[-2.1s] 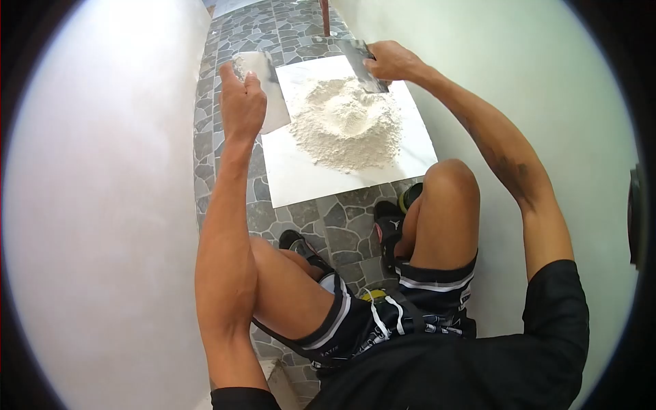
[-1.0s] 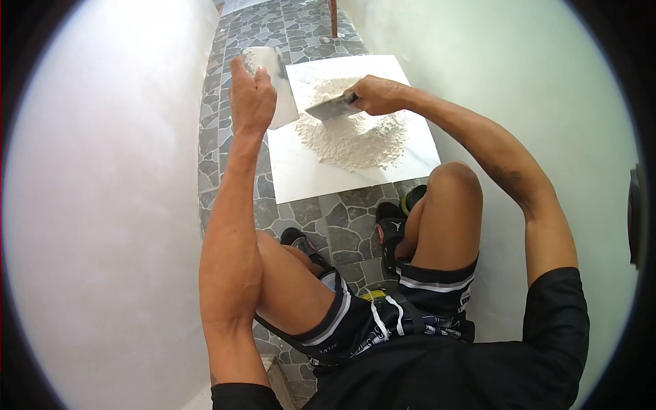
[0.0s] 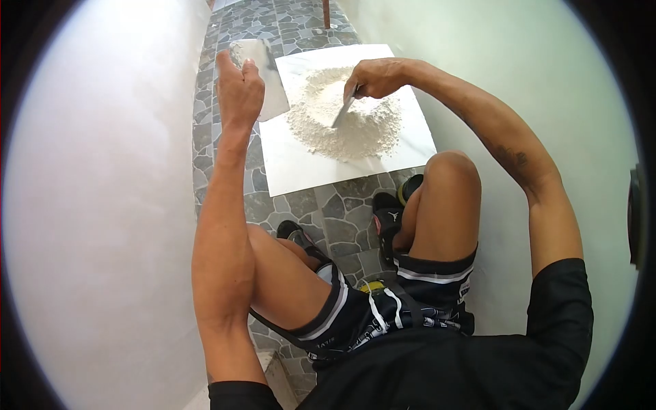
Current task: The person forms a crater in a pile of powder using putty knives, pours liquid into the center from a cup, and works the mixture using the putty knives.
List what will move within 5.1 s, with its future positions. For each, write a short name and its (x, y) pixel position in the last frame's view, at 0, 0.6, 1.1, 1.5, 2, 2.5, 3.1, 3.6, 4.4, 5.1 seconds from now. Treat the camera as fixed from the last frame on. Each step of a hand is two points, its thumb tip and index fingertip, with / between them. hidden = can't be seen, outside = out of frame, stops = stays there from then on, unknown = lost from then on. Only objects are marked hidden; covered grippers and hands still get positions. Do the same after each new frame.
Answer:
dark steel putty knife: (343, 109) (340, 76) (346, 92) (344, 72) (362, 61) (349, 49) (358, 51) (332, 56) (321, 92) (331, 92)
right hand: (360, 94)/(348, 99) (359, 72)/(361, 72) (358, 82)/(355, 79) (352, 66)/(351, 61) (365, 71)/(371, 66) (356, 55)/(362, 51) (366, 53)/(370, 55) (338, 72)/(344, 67) (344, 93)/(346, 92) (354, 91)/(352, 89)

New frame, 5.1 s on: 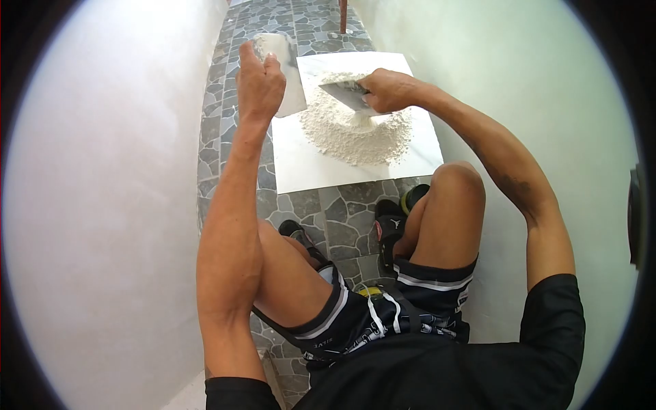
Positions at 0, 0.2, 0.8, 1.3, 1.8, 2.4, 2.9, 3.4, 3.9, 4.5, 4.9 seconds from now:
dark steel putty knife: (347, 95) (364, 76) (362, 85) (389, 59) (398, 70) (397, 57) (397, 63) (392, 54) (394, 53) (397, 54) (389, 60)
pale plaster-coated putty knife: (281, 74) (282, 76) (302, 75) (374, 61) (363, 69) (383, 63) (377, 64) (370, 51) (383, 58) (387, 60) (363, 57)
left hand: (271, 53)/(254, 41) (273, 55)/(258, 42) (297, 55)/(281, 43) (380, 70)/(368, 54) (362, 58)/(352, 44) (381, 66)/(374, 50) (376, 59)/(369, 44) (372, 59)/(366, 43) (379, 69)/(375, 50) (386, 73)/(386, 58) (360, 63)/(359, 46)
right hand: (370, 97)/(368, 94) (377, 77)/(378, 78) (375, 87)/(382, 84) (384, 79)/(385, 88) (401, 74)/(395, 80) (394, 75)/(393, 78) (391, 71)/(384, 75) (388, 72)/(388, 83) (384, 77)/(381, 86) (385, 74)/(381, 80) (388, 67)/(381, 72)

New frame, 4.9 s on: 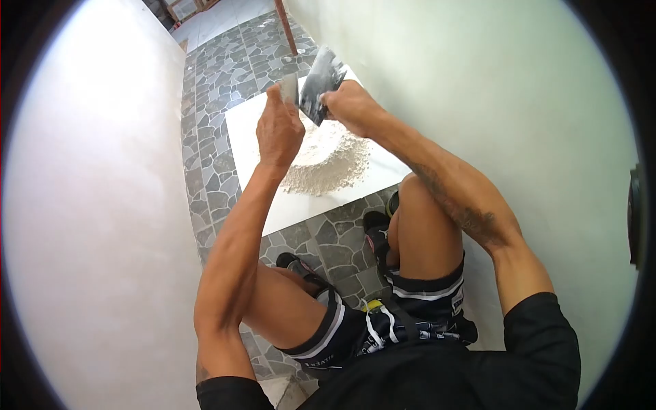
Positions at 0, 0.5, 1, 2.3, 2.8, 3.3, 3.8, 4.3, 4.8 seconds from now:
dark steel putty knife: (321, 85) (320, 77) (321, 84) (320, 101) (327, 91) (321, 82) (346, 18) (327, 58) (313, 88)
pale plaster-coated putty knife: (290, 94) (301, 91) (278, 98) (306, 91) (314, 88) (300, 90) (278, 119) (290, 115) (250, 110)
left hand: (289, 101)/(283, 85) (305, 97)/(293, 83) (278, 100)/(268, 89) (307, 98)/(301, 81) (322, 103)/(316, 81) (309, 98)/(301, 82) (255, 105)/(241, 100) (270, 102)/(255, 100) (223, 96)/(208, 94)
right hand: (321, 93)/(318, 99) (317, 99)/(319, 108) (320, 89)/(318, 101) (316, 114)/(311, 118) (322, 108)/(315, 110) (320, 92)/(318, 98) (353, 5)/outside (311, 105)/(316, 99) (326, 92)/(332, 88)

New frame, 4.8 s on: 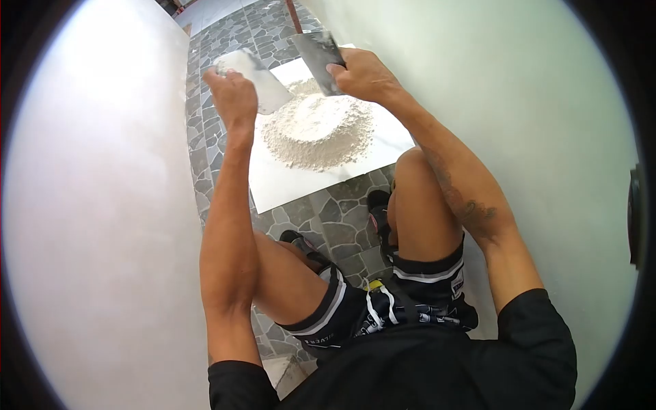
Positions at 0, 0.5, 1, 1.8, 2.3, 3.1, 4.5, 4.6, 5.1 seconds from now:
dark steel putty knife: (320, 61) (285, 50) (280, 71) (251, 87) (236, 104) (235, 97) (237, 101) stops
pale plaster-coated putty knife: (256, 82) (273, 88) (258, 122) (241, 129) (231, 134) (227, 130) (231, 129) stops
dark green cup with yellow label: (401, 183) (401, 183) (401, 183) (411, 183) (416, 190) (438, 183) (401, 81) (395, 76) (370, 66)
left hand: (230, 68)/(215, 67) (246, 75)/(253, 63) (243, 84)/(247, 86) (212, 93)/(217, 97) (206, 110)/(208, 115) (206, 103)/(207, 108) (213, 100)/(214, 103) stops
right hand: (332, 65)/(338, 62) (311, 61)/(303, 53) (322, 90)/(310, 81) (412, 200)/(418, 192) (418, 204)/(425, 202) (442, 202)/(451, 198) (389, 90)/(413, 70) (382, 85)/(404, 64) (357, 77)/(371, 52)

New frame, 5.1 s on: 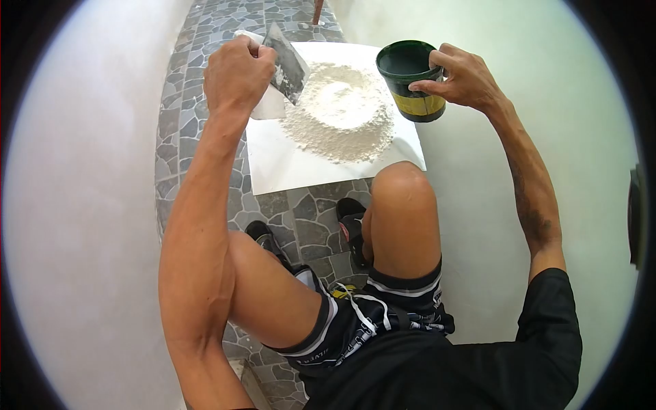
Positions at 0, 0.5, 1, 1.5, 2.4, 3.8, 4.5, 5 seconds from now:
dark green cup with yellow label: (412, 81) (401, 80) (401, 80) (408, 83) (415, 87) (422, 86) (429, 82) (430, 83)
right hand: (417, 89)/(436, 73) (402, 92)/(415, 67) (399, 94)/(408, 64) (408, 98)/(418, 68) (418, 104)/(424, 73) (420, 102)/(431, 74) (422, 94)/(436, 70) (421, 96)/(434, 72)

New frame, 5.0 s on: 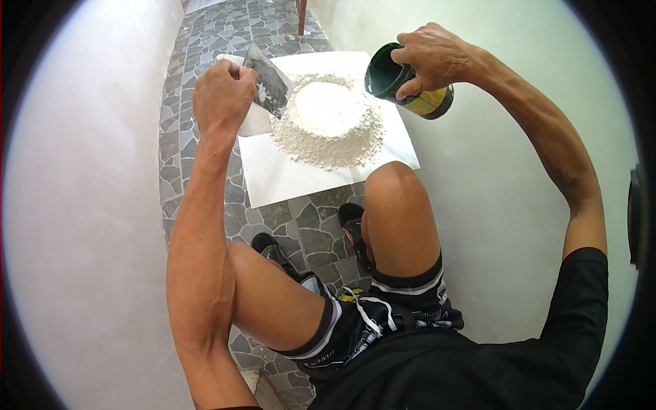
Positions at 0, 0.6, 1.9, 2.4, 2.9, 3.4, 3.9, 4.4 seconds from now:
dark green cup with yellow label: (409, 81) (411, 81) (408, 79) (405, 77) (402, 75) stops
right hand: (401, 95)/(411, 69) (402, 96)/(414, 69) (396, 92)/(406, 63) (394, 92)/(401, 61) (389, 89)/(396, 60) (384, 90)/(393, 60) stops

